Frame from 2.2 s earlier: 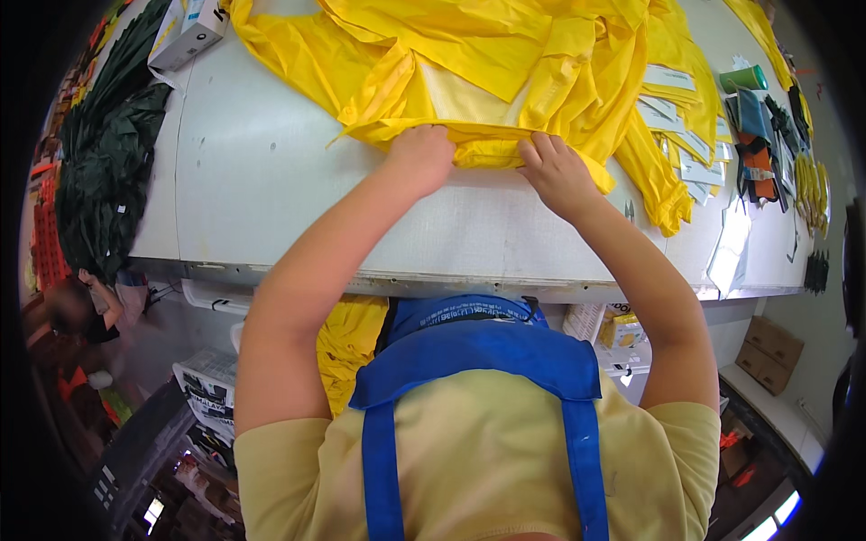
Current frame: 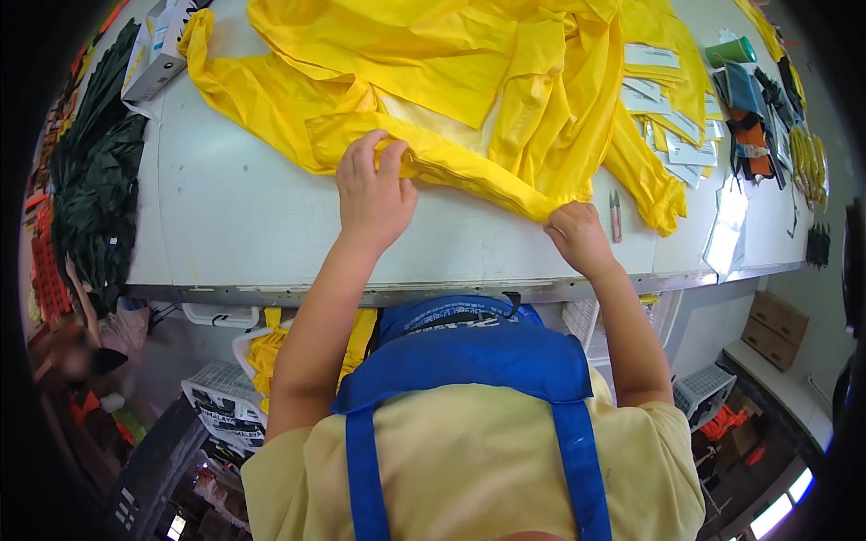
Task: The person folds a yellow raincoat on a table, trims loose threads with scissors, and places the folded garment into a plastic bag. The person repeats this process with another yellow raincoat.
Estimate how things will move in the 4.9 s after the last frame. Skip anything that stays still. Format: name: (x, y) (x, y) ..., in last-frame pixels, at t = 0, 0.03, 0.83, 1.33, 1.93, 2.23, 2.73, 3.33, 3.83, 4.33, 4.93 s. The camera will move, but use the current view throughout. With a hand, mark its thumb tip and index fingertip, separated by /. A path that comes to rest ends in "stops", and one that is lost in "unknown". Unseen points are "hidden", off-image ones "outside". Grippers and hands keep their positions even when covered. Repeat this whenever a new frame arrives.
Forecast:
yellow raincoat: (453, 88) (455, 88) (459, 99) (445, 76) (459, 76) (460, 76) (479, 78) (470, 85) (517, 110) (519, 104) (511, 113)
small thread scissors: (616, 216) (616, 216) (631, 168) (527, 101) (556, 125) (555, 124) (600, 136) (686, 230) (688, 270) (588, 306) (673, 221)
left hand: (408, 170)/(403, 148) (415, 171)/(412, 150) (474, 91)/(468, 91) (489, 114)/(483, 108) (503, 123)/(492, 116) (506, 130)/(500, 126) (480, 139)/(475, 131) (553, 179)/(567, 142) (614, 202)/(617, 195) (602, 209)/(614, 173) (589, 220)/(590, 203)
right hand: (550, 230)/(552, 226) (553, 232)/(555, 227) (625, 189)/(623, 170) (524, 137)/(539, 102) (548, 156)/(564, 124) (546, 156)/(562, 123) (583, 156)/(594, 138) (670, 220)/(664, 210) (649, 255)/(663, 233) (583, 286)/(576, 276) (621, 221)/(631, 206)

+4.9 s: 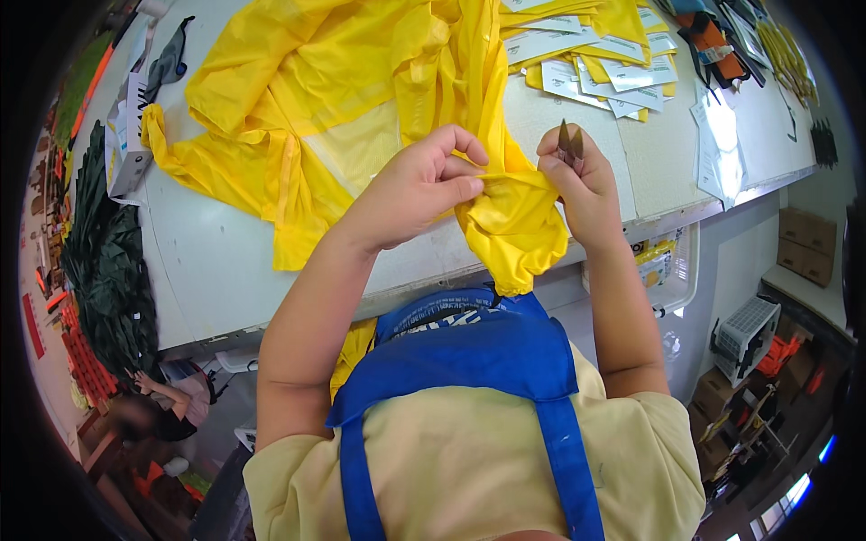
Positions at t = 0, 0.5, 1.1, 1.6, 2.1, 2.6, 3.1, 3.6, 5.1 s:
yellow raincoat: (359, 115) (354, 122) (355, 126) (352, 129) (356, 123) (363, 104) (413, 127) (400, 145) (344, 152)
small thread scissors: (571, 150) (565, 175) (560, 241) (543, 202) (537, 203) (451, 186) (396, 178) hidden hidden
left hand: (480, 185)/(478, 166) (479, 184)/(468, 161) (487, 203)/(491, 184) (484, 198)/(477, 172) (489, 197)/(480, 172) (345, 244)/(325, 205) (453, 251)/(450, 233) (284, 196)/(286, 186) (146, 175)/(138, 165)
right hand: (531, 173)/(539, 152) (531, 179)/(536, 168) (533, 234)/(529, 223) (546, 215)/(544, 183) (537, 215)/(540, 181) (752, 108)/(746, 97) (391, 197)/(386, 167) (413, 169)/(403, 164) (581, 197)/(572, 181)

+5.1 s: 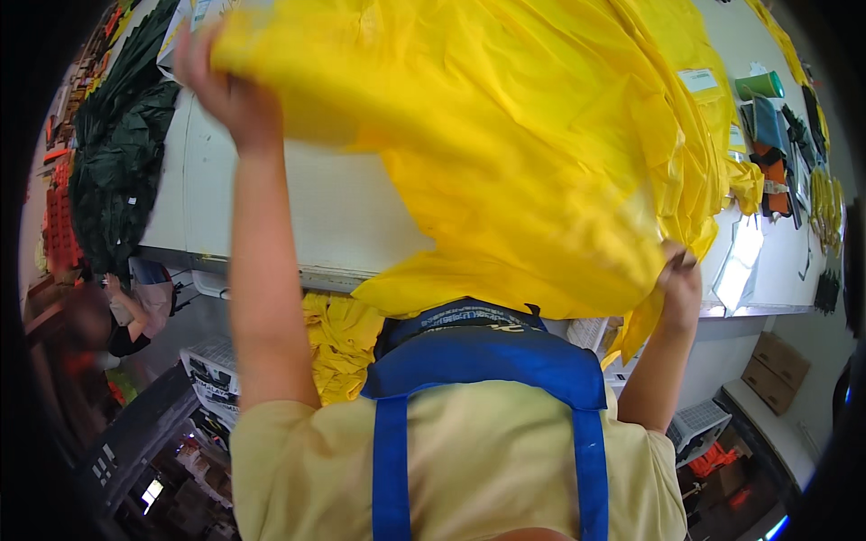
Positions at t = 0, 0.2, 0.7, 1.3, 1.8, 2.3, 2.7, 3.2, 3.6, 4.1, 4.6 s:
yellow raincoat: (528, 149) (540, 144) (535, 150) (528, 139) (527, 142) (544, 152) (552, 139) (517, 148) (524, 134) (529, 149) (533, 155)
small thread scissors: hidden hidden hidden (556, 139) (541, 62) (571, 154) (568, 175) (559, 151) (550, 129) (519, 162) (557, 167)
left hand: (248, 43)/(241, 27) outside (453, 111)/(435, 95) (440, 203)/(441, 183) (373, 314)/(369, 308) (371, 302)/(359, 283) (497, 194)/(500, 163) (391, 129)/(377, 111) (416, 149)/(412, 104) (367, 158)/(374, 128) (421, 192)/(445, 186)
right hand: (655, 270)/(654, 255) (674, 200)/(672, 193) (551, 88)/(544, 70) (559, 136)/(552, 126) (536, 70)/(539, 74) (564, 150)/(563, 141) (561, 173)/(563, 162) (557, 172)/(558, 162) (544, 132)/(527, 130) (509, 163)/(496, 171) (516, 186)/(529, 183)

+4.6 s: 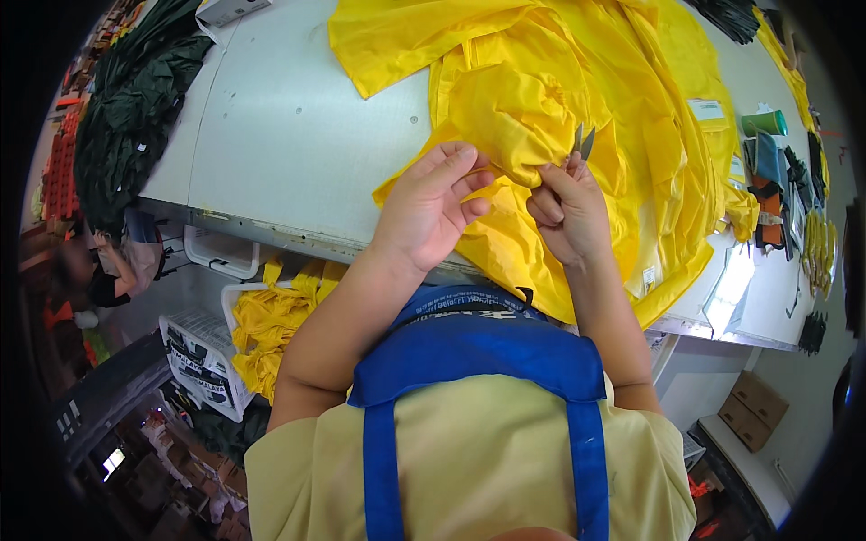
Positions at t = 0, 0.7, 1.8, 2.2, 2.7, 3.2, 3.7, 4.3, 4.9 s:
yellow raincoat: (562, 135) (572, 127) (575, 131) (576, 128) (572, 126) (568, 117) (553, 129) (551, 138) (546, 118)
small thread scissors: (580, 150) (587, 221) (555, 193) (544, 190) (548, 166) (551, 147) (461, 196) (487, 213) (509, 228)
left hand: (458, 152)/(478, 153) (497, 163)/(499, 156) (491, 158)/(494, 146) (498, 162)/(498, 148) (475, 153)/(489, 131) (494, 251)/(517, 220) (289, 143)/(288, 120) (510, 132)/(528, 107) (596, 91)/(575, 51)
right hand: (542, 163)/(555, 161) (550, 191)/(564, 170) (546, 207)/(562, 185) (533, 206)/(554, 186) (578, 152)/(544, 144) (514, 148)/(538, 162) (443, 215)/(454, 202) (676, 110)/(684, 110) (532, 231)/(521, 209)

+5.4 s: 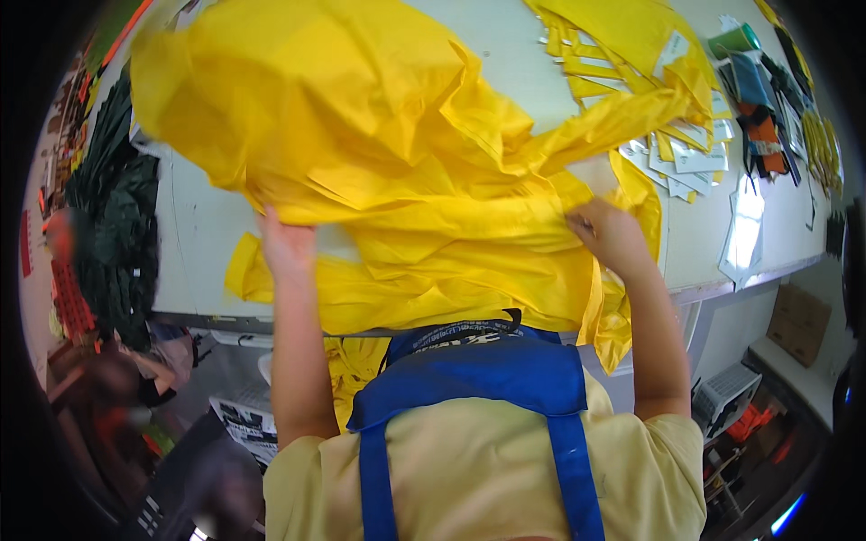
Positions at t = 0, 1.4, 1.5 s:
yellow raincoat: (406, 162) (362, 226) (360, 224)
left hand: (267, 197)/(275, 178) (278, 277)/(283, 247) (273, 265)/(279, 239)
right hand: (577, 227)/(577, 218) (516, 215)/(496, 218) (529, 204)/(509, 208)

